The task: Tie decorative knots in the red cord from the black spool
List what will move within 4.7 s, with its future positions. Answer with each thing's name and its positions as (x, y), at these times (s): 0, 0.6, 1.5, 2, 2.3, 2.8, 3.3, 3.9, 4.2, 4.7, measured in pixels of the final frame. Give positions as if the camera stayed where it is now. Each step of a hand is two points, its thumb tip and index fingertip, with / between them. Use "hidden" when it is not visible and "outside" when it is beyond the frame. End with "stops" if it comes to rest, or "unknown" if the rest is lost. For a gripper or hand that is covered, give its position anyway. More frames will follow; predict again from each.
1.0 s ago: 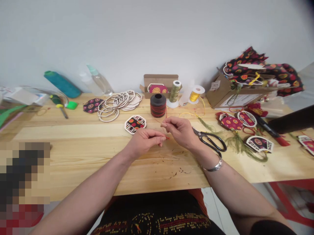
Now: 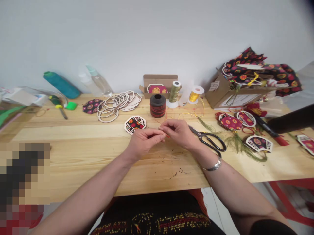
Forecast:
red cord: (164, 134) (166, 132) (153, 124) (151, 122) (152, 124) (153, 124) (153, 122) (159, 129) (161, 129) (158, 127)
left hand: (165, 137)/(167, 137) (165, 140)/(171, 140) (153, 123)/(153, 123) (151, 122)/(152, 124) (152, 123)/(153, 124) (152, 124)/(153, 124) (151, 124)/(154, 123) (159, 131)/(160, 130) (160, 130)/(161, 129) (154, 129)/(159, 127)

